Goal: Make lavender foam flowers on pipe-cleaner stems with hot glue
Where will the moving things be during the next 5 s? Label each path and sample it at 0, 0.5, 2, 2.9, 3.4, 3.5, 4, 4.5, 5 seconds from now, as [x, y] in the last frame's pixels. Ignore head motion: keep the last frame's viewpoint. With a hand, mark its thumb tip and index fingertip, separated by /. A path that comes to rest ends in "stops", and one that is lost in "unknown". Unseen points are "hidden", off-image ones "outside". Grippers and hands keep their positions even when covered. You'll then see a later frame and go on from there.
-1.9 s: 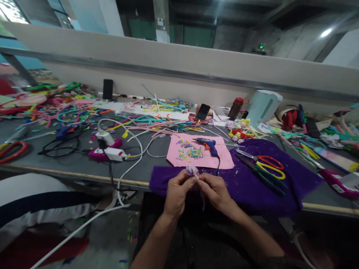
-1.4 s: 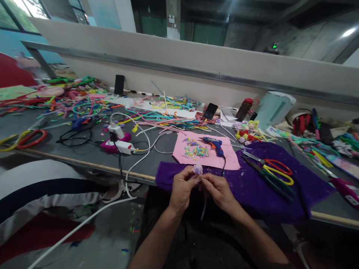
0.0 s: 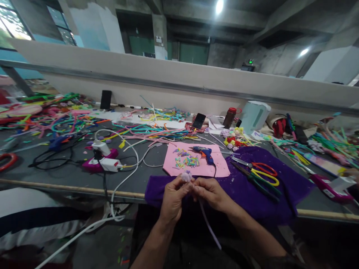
lavender flower on pipe-cleaner stem: [187, 177] [187, 180] [169, 139] [177, 146] [183, 149] [182, 150] [188, 153] [190, 153] [197, 145]
left hand: [194, 184]/[194, 182] [190, 185]/[190, 184] [171, 143]/[173, 145] [179, 149]/[180, 151] [184, 154]/[185, 156] [184, 154]/[185, 156] [190, 157]/[189, 160] [191, 157]/[192, 159] [199, 149]/[200, 150]
right hand: [195, 188]/[196, 198] [192, 192]/[194, 202] [186, 149]/[184, 150] [192, 152]/[192, 153] [195, 154]/[194, 155] [196, 155]/[193, 155] [197, 157]/[194, 157] [197, 157]/[194, 158] [201, 147]/[202, 148]

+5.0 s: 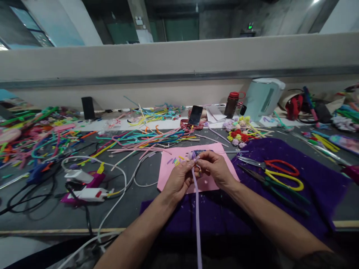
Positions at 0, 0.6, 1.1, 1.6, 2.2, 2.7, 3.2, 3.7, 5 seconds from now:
lavender flower on pipe-cleaner stem: [193, 158] [191, 158] [191, 161] [189, 161] [190, 162] [188, 161] [183, 157] [186, 159] [186, 159]
left hand: [195, 163]/[197, 163] [193, 164]/[196, 165] [195, 166]/[196, 169] [193, 166]/[195, 169] [194, 168]/[195, 170] [194, 167]/[193, 169] [188, 163]/[186, 164] [190, 165]/[191, 169] [190, 163]/[190, 168]
right hand: [197, 162]/[199, 160] [200, 163]/[197, 163] [198, 167]/[197, 169] [198, 168]/[199, 169] [200, 167]/[199, 170] [199, 166]/[199, 168] [215, 145]/[215, 151] [197, 164]/[196, 160] unknown

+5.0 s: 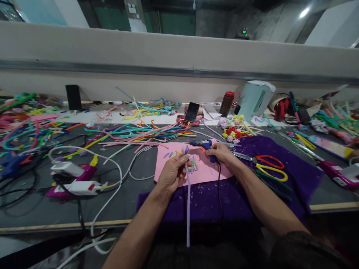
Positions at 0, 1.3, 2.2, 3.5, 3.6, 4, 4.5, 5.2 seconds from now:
lavender flower on pipe-cleaner stem: [185, 152] [184, 151] [177, 150] [154, 159] [153, 158] [156, 159] [157, 159] [171, 163]
blue hot glue gun with orange trigger: hidden [213, 132] [214, 143] [205, 151] stops
left hand: [189, 156]/[188, 160] [188, 156]/[187, 161] [182, 154]/[182, 158] [159, 165]/[160, 166] [159, 165]/[159, 166] [161, 166]/[162, 167] [162, 165]/[163, 167] [175, 168]/[176, 171]

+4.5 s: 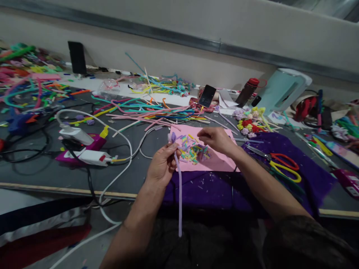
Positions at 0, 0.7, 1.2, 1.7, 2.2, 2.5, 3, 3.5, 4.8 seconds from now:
lavender flower on pipe-cleaner stem: [172, 139] [186, 145] [187, 146] [192, 147] [190, 148] [192, 150] [185, 144] stops
blue hot glue gun with orange trigger: [223, 139] [223, 139] [223, 139] [223, 139] [221, 138] [228, 132] [243, 123] [227, 143] [216, 158]
left hand: [178, 146]/[177, 148] [191, 151]/[190, 155] [192, 152]/[192, 158] [196, 153]/[195, 161] [196, 155]/[194, 161] [197, 157]/[195, 162] [189, 151]/[188, 156] [186, 150]/[185, 153] [188, 152]/[188, 155]
right hand: [202, 139]/[198, 139] [199, 154]/[197, 148] [197, 154]/[196, 155] [202, 152]/[199, 152] [225, 147]/[231, 151] [231, 139]/[232, 143] [241, 138]/[238, 135] [224, 160]/[219, 156] [213, 170]/[212, 163]

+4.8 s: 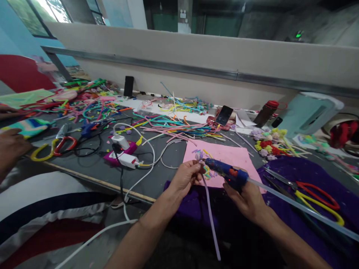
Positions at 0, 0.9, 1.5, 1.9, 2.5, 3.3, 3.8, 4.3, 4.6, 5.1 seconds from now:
lavender flower on pipe-cleaner stem: [199, 156] [199, 156] [201, 156] [201, 157] [201, 160] [214, 172] [212, 172] [213, 173] [214, 171] [207, 161]
blue hot glue gun with orange trigger: [230, 174] [230, 174] [237, 151] [233, 153] [228, 153] stops
left hand: [204, 165]/[203, 168] [204, 164]/[203, 168] [206, 165]/[204, 170] [206, 165]/[204, 170] [207, 167]/[206, 174] [214, 180]/[210, 186] [214, 181]/[209, 185] [214, 182]/[210, 185] [213, 177]/[210, 183] [207, 167]/[209, 171]
right hand: [227, 186]/[226, 179] [227, 186]/[224, 178] [234, 155]/[235, 155] [233, 156]/[235, 156] [212, 171]/[209, 169] [222, 171]/[217, 172] [220, 173]/[216, 175] [220, 173]/[215, 175] [225, 171]/[218, 163] [215, 180]/[210, 179]

